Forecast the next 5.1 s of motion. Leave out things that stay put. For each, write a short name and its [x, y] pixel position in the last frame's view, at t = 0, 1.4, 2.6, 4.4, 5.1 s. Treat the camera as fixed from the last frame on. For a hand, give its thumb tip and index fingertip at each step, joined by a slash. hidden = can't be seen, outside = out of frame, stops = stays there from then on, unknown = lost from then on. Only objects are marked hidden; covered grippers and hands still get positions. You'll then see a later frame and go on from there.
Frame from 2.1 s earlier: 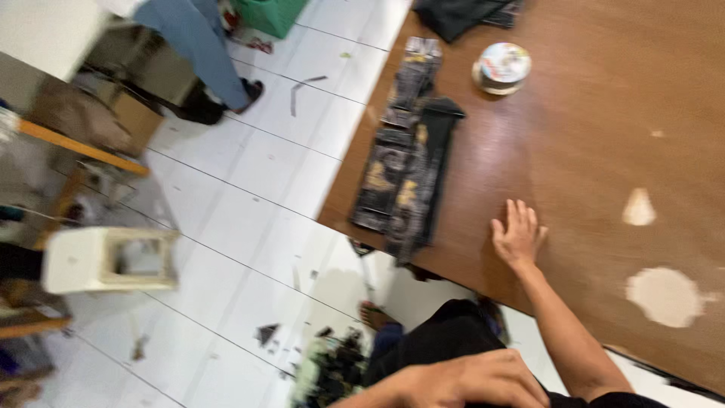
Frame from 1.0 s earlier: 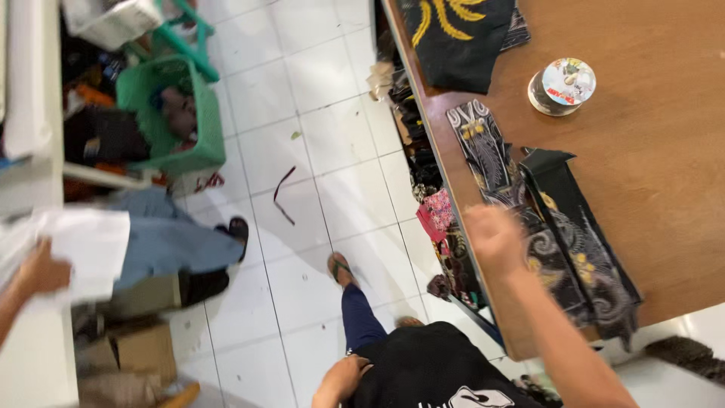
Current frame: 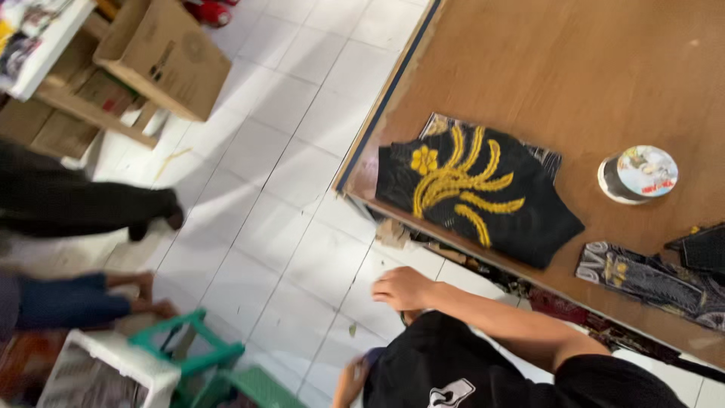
black batik fabric strip with grey floral motif: hidden outside outside [594, 51] [685, 68]
left hand: [358, 341]/[356, 337] [293, 31]/[295, 45] outside outside outside
right hand: [378, 302]/[382, 300] [396, 54]/[407, 60] outside [675, 29]/[699, 46] outside

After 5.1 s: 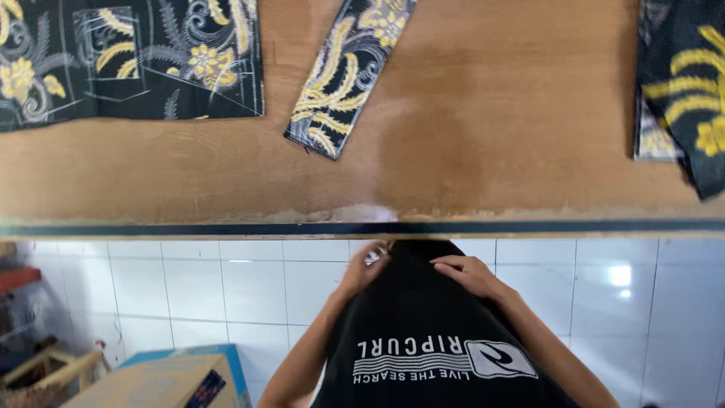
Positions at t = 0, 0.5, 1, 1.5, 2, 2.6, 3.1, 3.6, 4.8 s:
left hand: [383, 255]/[382, 246] [411, 289]/[411, 279] [556, 311]/[541, 301] outside outside outside outside outside outside
right hand: [442, 267]/[436, 259] [524, 340]/[517, 337] [636, 397]/[620, 391] outside outside outside outside outside outside

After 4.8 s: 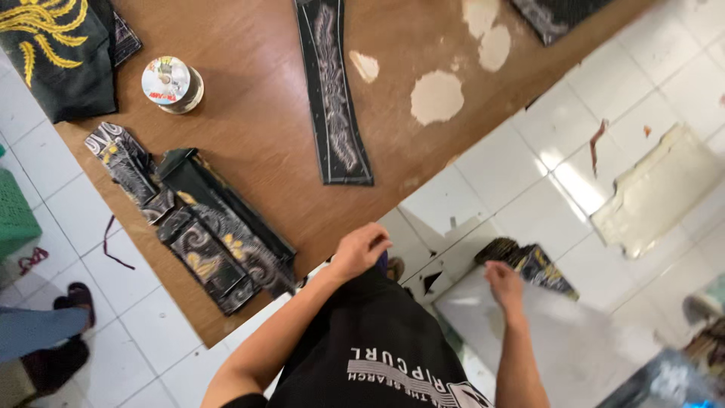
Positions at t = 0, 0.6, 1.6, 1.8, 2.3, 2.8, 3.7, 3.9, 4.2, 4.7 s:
black batik fabric strip with grey floral motif: [331, 88] [334, 59] [315, 90] [315, 93] [318, 106] [316, 123] [314, 128] [313, 131] [316, 131] [310, 104]
left hand: [389, 246]/[385, 240] [370, 168]/[362, 153] [343, 39]/[337, 35] [340, 38]/[331, 33] [336, 37]/[330, 36] [327, 64]/[303, 53] [325, 62]/[296, 55] [325, 62]/[297, 59] [324, 64]/[300, 64] [315, 55]/[293, 45]
right hand: [486, 259]/[482, 258] [511, 38]/[524, 9] outside outside outside [442, 16]/[425, 15] [391, 13]/[376, 16] [367, 17]/[353, 14] [326, 20]/[313, 13] [474, 5]/[460, 7]

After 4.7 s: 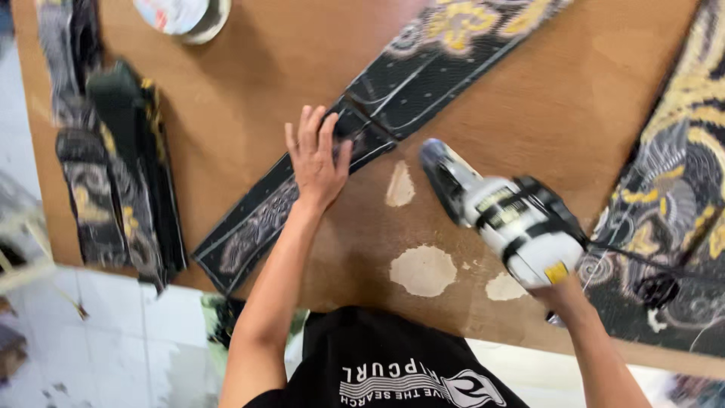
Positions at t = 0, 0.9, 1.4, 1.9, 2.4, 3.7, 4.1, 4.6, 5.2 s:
black batik fabric strip with grey floral motif: [289, 193] [339, 154] [304, 172] [319, 151] [389, 221] [370, 205] stops
white electric fabric cutter: [512, 224] [629, 191] [585, 180] [585, 180] hidden hidden hidden hidden hidden
right hand: [521, 263]/[512, 247] [571, 224]/[569, 235] [581, 281]/[597, 276] [376, 241]/[392, 221] [409, 245]/[420, 212] [470, 252]/[482, 235] [367, 328]/[374, 305] [380, 343]/[392, 319] [378, 341]/[392, 314]

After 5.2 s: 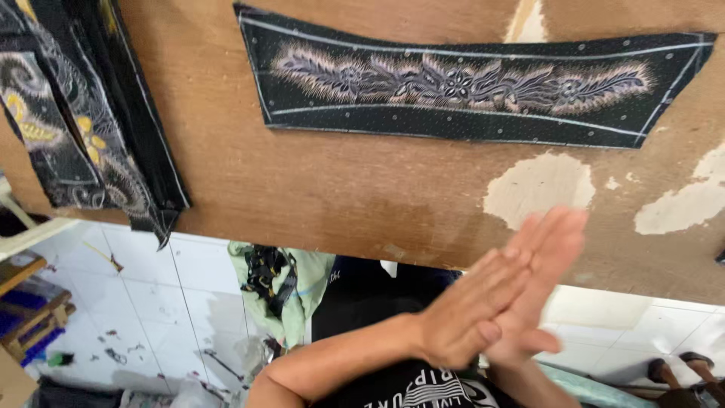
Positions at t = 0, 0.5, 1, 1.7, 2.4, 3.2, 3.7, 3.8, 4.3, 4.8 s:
left hand: [492, 316]/[522, 253] [438, 291]/[448, 288] [323, 154]/[323, 151] [279, 109]/[275, 125] [267, 96]/[261, 98] [286, 114]/[295, 109] [282, 114]/[295, 107] [281, 111]/[293, 105] [267, 102]/[280, 99] [241, 94]/[259, 86]
right hand: [476, 304]/[491, 265] [527, 248]/[526, 243] [557, 200]/[565, 196] [580, 148]/[588, 122] [589, 138]/[596, 127] [616, 131]/[601, 128] [623, 140]/[604, 127] [630, 140]/[609, 126] [639, 135]/[615, 126] [626, 142]/[606, 127]

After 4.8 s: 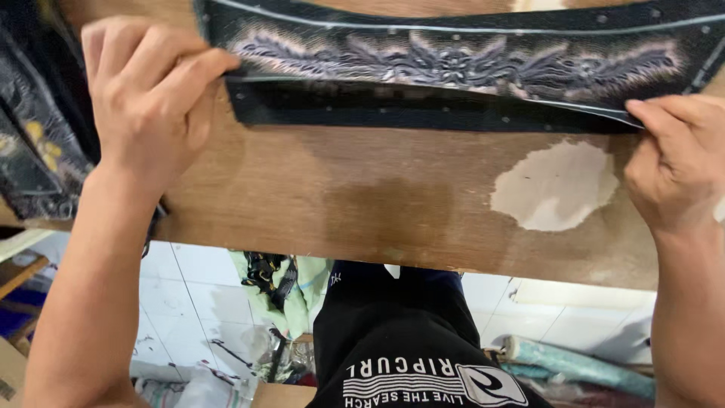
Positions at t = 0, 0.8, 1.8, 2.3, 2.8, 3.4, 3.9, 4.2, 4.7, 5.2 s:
left hand: [200, 89]/[220, 79] [237, 107]/[249, 96] [224, 108]/[245, 104] [238, 111]/[257, 105] [241, 115]/[257, 103] [241, 117]/[255, 102] [232, 111]/[244, 110] [225, 109]/[241, 111] [239, 110]/[250, 106] [238, 109]/[244, 105]
right hand: [652, 130]/[629, 114] [659, 139]/[636, 119] [676, 124]/[660, 111] [669, 121]/[653, 109] [690, 111]/[673, 107] outside [687, 118]/[657, 109] [694, 123]/[668, 111] [659, 130]/[644, 114] [660, 135]/[639, 124]

